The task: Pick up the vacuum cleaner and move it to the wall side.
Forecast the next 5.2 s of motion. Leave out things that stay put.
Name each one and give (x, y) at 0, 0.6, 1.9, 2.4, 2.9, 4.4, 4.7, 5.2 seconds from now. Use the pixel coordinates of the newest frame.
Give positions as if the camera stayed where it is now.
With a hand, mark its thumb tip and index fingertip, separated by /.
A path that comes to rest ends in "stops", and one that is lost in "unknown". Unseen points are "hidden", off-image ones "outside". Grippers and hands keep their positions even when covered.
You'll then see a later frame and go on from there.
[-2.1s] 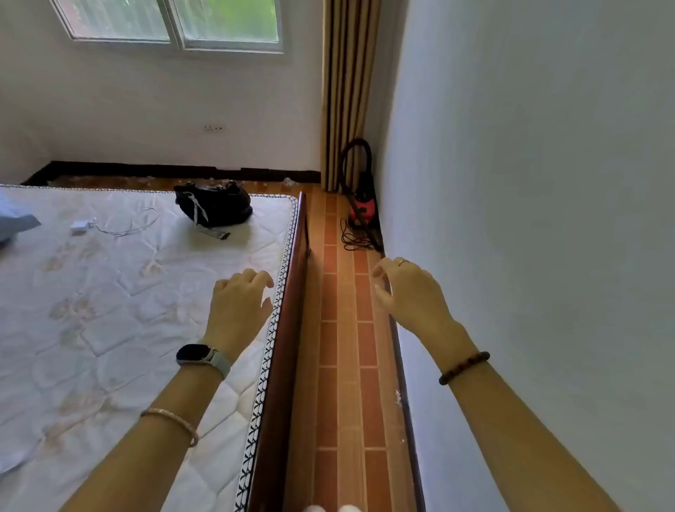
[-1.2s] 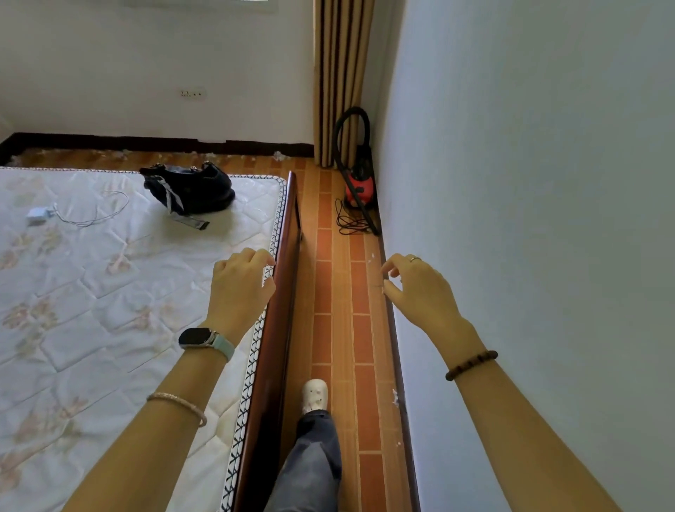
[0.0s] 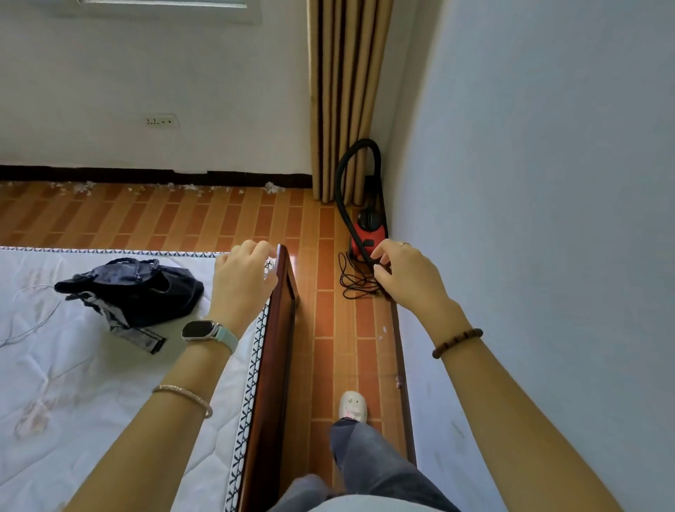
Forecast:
black power plug with cord: hidden hidden (367, 261) hidden hidden (336, 221) (329, 207) (328, 201)
black vacuum wand with hose: (362, 249) (362, 249) (362, 249) (362, 249) (362, 249) (362, 249) (360, 249) (372, 239)
left hand: (266, 270)/(269, 257) (292, 183)/(296, 178) (349, 242)/(352, 239) (349, 280)/(353, 277) (343, 284)/(347, 281) (327, 238)/(325, 244) (325, 224)/(327, 230) (329, 216)/(333, 219)
right hand: (378, 263)/(375, 253) (374, 182)/(372, 177) (369, 255)/(369, 251) (363, 289)/(362, 286) (368, 287)/(365, 287) (355, 242)/(357, 235) (347, 233)/(353, 224) (359, 218)/(365, 212)

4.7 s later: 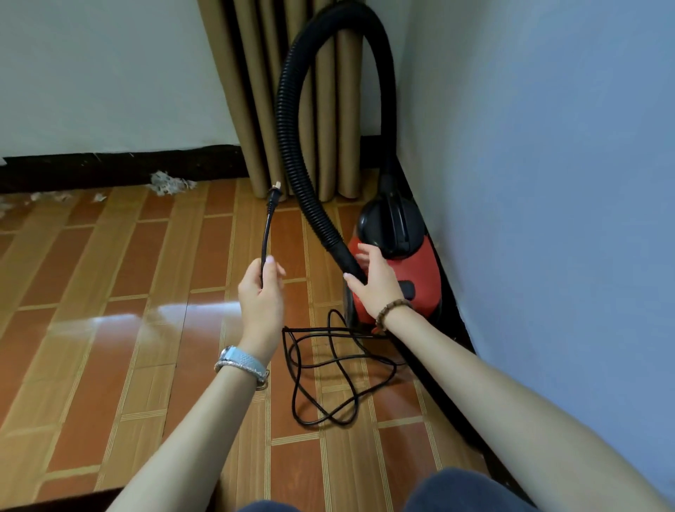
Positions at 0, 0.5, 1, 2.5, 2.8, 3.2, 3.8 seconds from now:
red and black vacuum cleaner: (399, 259) (374, 270) (377, 264) hidden hidden outside outside
black power plug with cord: (274, 195) (272, 181) (267, 181) hidden hidden hidden hidden
black vacuum wand with hose: (380, 306) (406, 270) (419, 297) hidden hidden hidden hidden
left hand: (271, 259)/(279, 279) (281, 229)/(297, 236) (279, 226)/(295, 232) unknown
right hand: (345, 275)/(359, 245) (375, 224)/(390, 207) (395, 221)/(399, 216) unknown

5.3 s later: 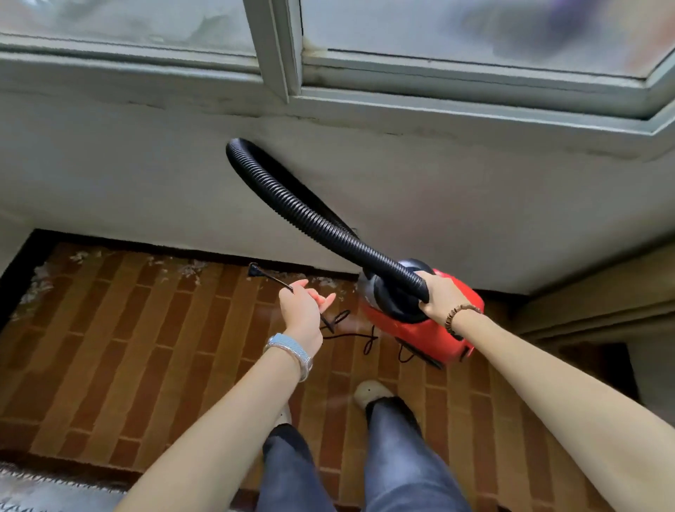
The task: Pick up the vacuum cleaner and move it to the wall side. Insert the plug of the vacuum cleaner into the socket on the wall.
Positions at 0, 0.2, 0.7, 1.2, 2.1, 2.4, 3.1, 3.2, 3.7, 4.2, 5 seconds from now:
red and black vacuum cleaner: (416, 319) (410, 344) (411, 402) (391, 381) (362, 359) (350, 358) (329, 379) stops
black power plug with cord: (254, 270) (246, 283) (244, 304) (258, 327) (245, 332) (241, 333) (210, 360) (207, 364) (169, 360) (170, 293) (240, 286)
black vacuum wand with hose: (422, 289) (422, 319) (431, 377) (446, 410) (395, 360) (380, 362) (356, 381) (352, 374) (348, 348) (330, 326) (285, 297)
left hand: (301, 292)/(307, 281) (286, 312)/(297, 299) (284, 339)/(295, 324) (281, 358)/(290, 352) (272, 350)/(276, 347) (259, 347)/(264, 343) (232, 371)/(236, 364) (229, 375)/(233, 368) (201, 375)/(206, 365) (186, 333)/(203, 336) (218, 325)/(223, 339)
right hand: (424, 301)/(410, 281) (422, 333)/(408, 306) (427, 389)/(416, 362) (393, 375)/(384, 353) (361, 356)/(350, 341) (347, 354)/(338, 339) (322, 376)/(311, 364) (320, 374)/(311, 362) (307, 345)/(303, 332) (254, 326)/(251, 313) (223, 332)/(221, 321)

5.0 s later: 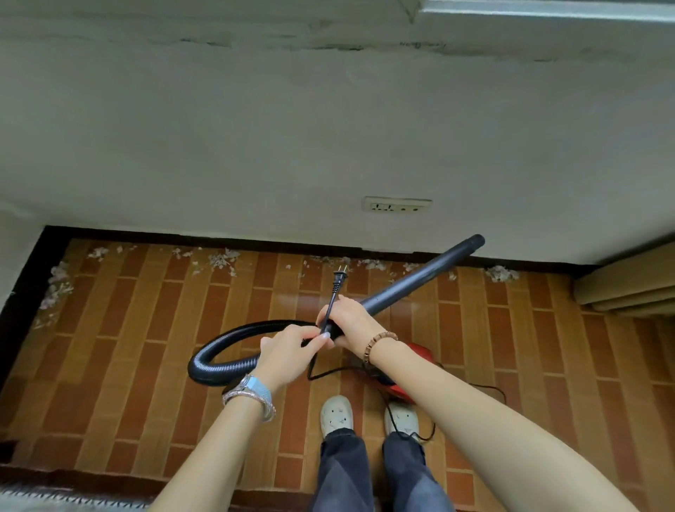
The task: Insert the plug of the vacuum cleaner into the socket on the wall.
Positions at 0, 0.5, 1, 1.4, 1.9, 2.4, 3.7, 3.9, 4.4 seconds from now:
black power plug with cord: (340, 278) (347, 286) (431, 274) (438, 253) (417, 256) (390, 255) (388, 221) stops
black vacuum wand with hose: (401, 288) (401, 299) (380, 274) (393, 295) (396, 285) (406, 263) (329, 243) (326, 241) (335, 244)
left hand: (326, 329)/(329, 345) (350, 349)/(344, 354) (332, 342)/(334, 328) (331, 351)/(330, 316) (323, 343)/(319, 304) (390, 284)/(384, 260) (317, 262)/(316, 243) (317, 257)/(316, 239) (327, 258)/(325, 239)
right hand: (326, 336)/(320, 322) (343, 294)/(331, 300) (433, 282)/(418, 288) (436, 262)/(424, 265) (411, 263)/(401, 264) (391, 263)/(379, 264) (388, 225)/(379, 231) stops

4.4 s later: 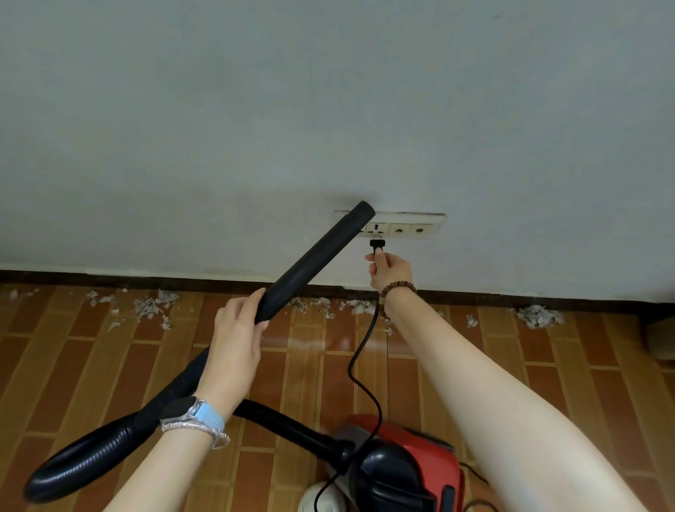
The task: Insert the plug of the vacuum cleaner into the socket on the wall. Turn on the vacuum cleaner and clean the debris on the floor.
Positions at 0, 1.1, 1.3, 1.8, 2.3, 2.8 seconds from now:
black vacuum wand with hose: (278, 296) (273, 291) (278, 295) (335, 370) (402, 455) (415, 455)
left hand: (263, 322)/(261, 286) (259, 317)/(258, 284) (264, 319)/(262, 285) (311, 398)/(329, 384) (388, 487)/(411, 465) outside/(429, 459)
right hand: (379, 250)/(364, 259) (377, 239)/(363, 247) (378, 240)/(365, 247) (413, 355)/(405, 357) (440, 458)/(436, 453) (450, 505)/(453, 487)

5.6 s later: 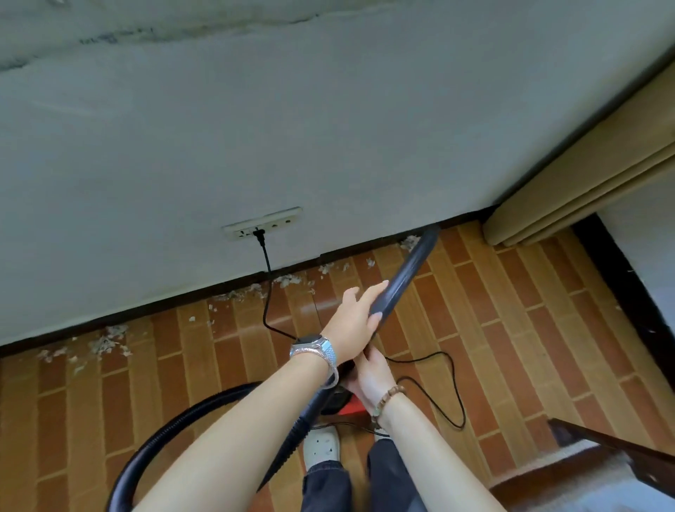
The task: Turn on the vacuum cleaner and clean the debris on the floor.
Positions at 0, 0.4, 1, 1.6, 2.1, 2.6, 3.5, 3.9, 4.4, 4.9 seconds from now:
black vacuum wand with hose: (383, 304) (433, 310) (458, 285) (475, 269) (484, 255) (478, 252) (450, 266) (440, 271) (432, 273) (450, 277)
left hand: (379, 311)/(387, 283) (413, 356)/(395, 374) (467, 319)/(458, 324) (477, 290)/(472, 301) (488, 272)/(479, 278) (485, 270)/(481, 276) (462, 283)/(452, 290) (453, 290)/(445, 298) (449, 296)/(442, 309) (463, 298)/(452, 305)

